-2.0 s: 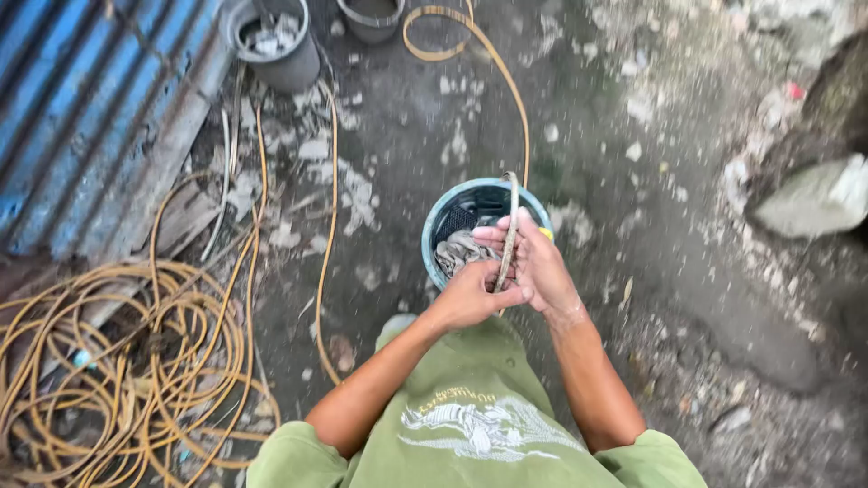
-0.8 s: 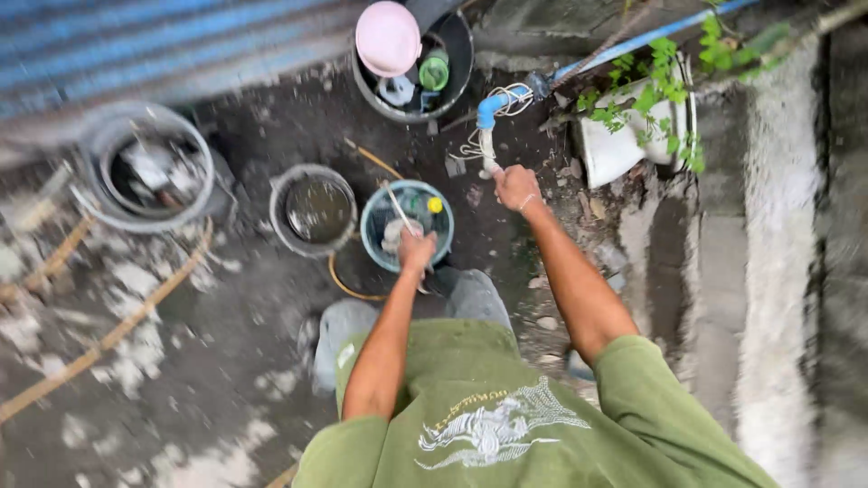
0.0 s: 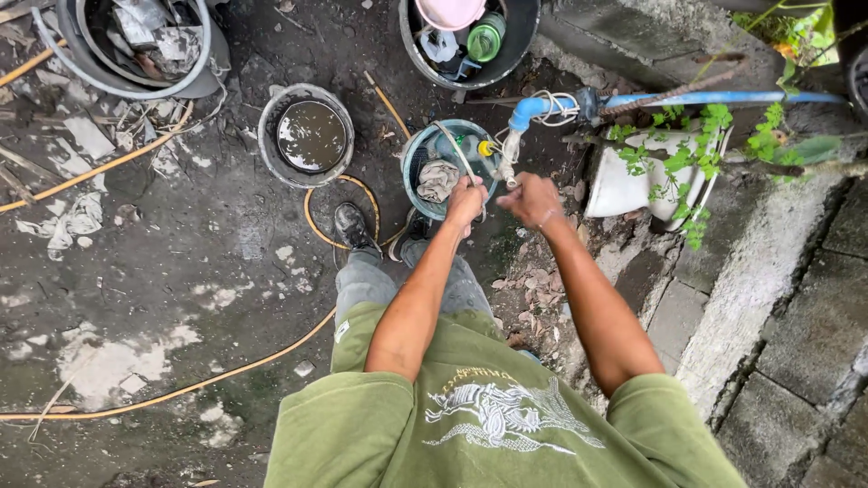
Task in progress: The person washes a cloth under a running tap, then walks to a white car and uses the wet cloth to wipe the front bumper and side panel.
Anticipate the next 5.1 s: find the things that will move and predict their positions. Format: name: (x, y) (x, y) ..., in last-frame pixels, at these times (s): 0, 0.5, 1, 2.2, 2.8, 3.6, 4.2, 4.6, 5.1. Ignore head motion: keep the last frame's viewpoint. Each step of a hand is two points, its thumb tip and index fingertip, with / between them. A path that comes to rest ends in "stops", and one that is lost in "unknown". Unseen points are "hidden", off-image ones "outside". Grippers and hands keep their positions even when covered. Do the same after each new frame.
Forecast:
teal plastic bucket: (450, 168) (467, 194) (499, 204) (492, 209) (513, 215) (519, 215) (516, 211) (523, 219) (523, 215)
left hand: (483, 193)/(481, 180) (504, 198)/(510, 198) (331, 339)/(327, 335) (592, 293)/(590, 271) (451, 230)/(452, 227) (489, 220)/(495, 224) (487, 222)/(494, 227) (509, 229)/(511, 223) (530, 220)/(523, 205)
right hand: (500, 204)/(511, 198) (503, 198)/(521, 165) (505, 206)/(510, 198) (518, 190)/(512, 188) (538, 191)/(526, 205) (543, 186)/(526, 199) stops

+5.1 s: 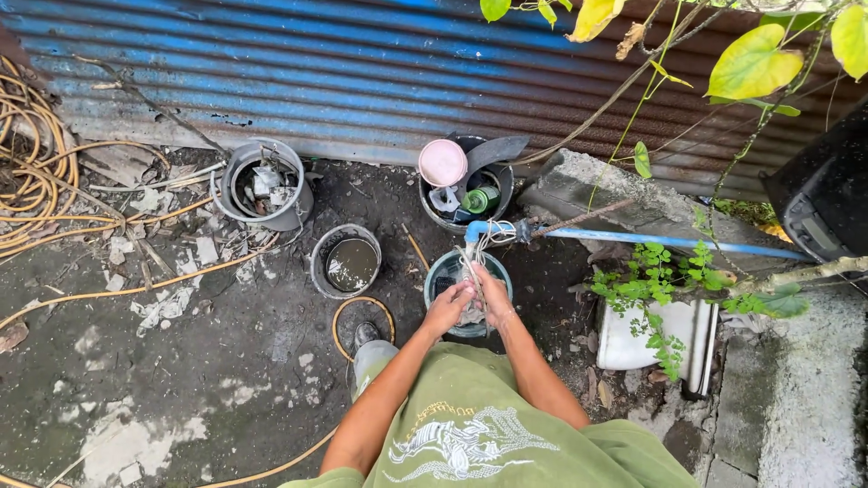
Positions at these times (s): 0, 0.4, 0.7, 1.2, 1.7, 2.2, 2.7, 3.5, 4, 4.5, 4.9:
left hand: (471, 291)/(472, 284) (474, 295)/(474, 289) (473, 301)/(471, 288) (448, 296)/(445, 286) (452, 300)/(453, 295) (456, 302)/(457, 298) (471, 309)/(473, 291) (478, 328)/(466, 290) (475, 326)/(463, 283) stops
right hand: (476, 263)/(468, 279) (477, 262)/(468, 278) (476, 266)/(470, 279) (476, 260)/(472, 275) (473, 262)/(470, 275) (471, 265)/(469, 276) (468, 280)/(466, 280) (465, 287)/(466, 277) (470, 278)/(466, 277) stops

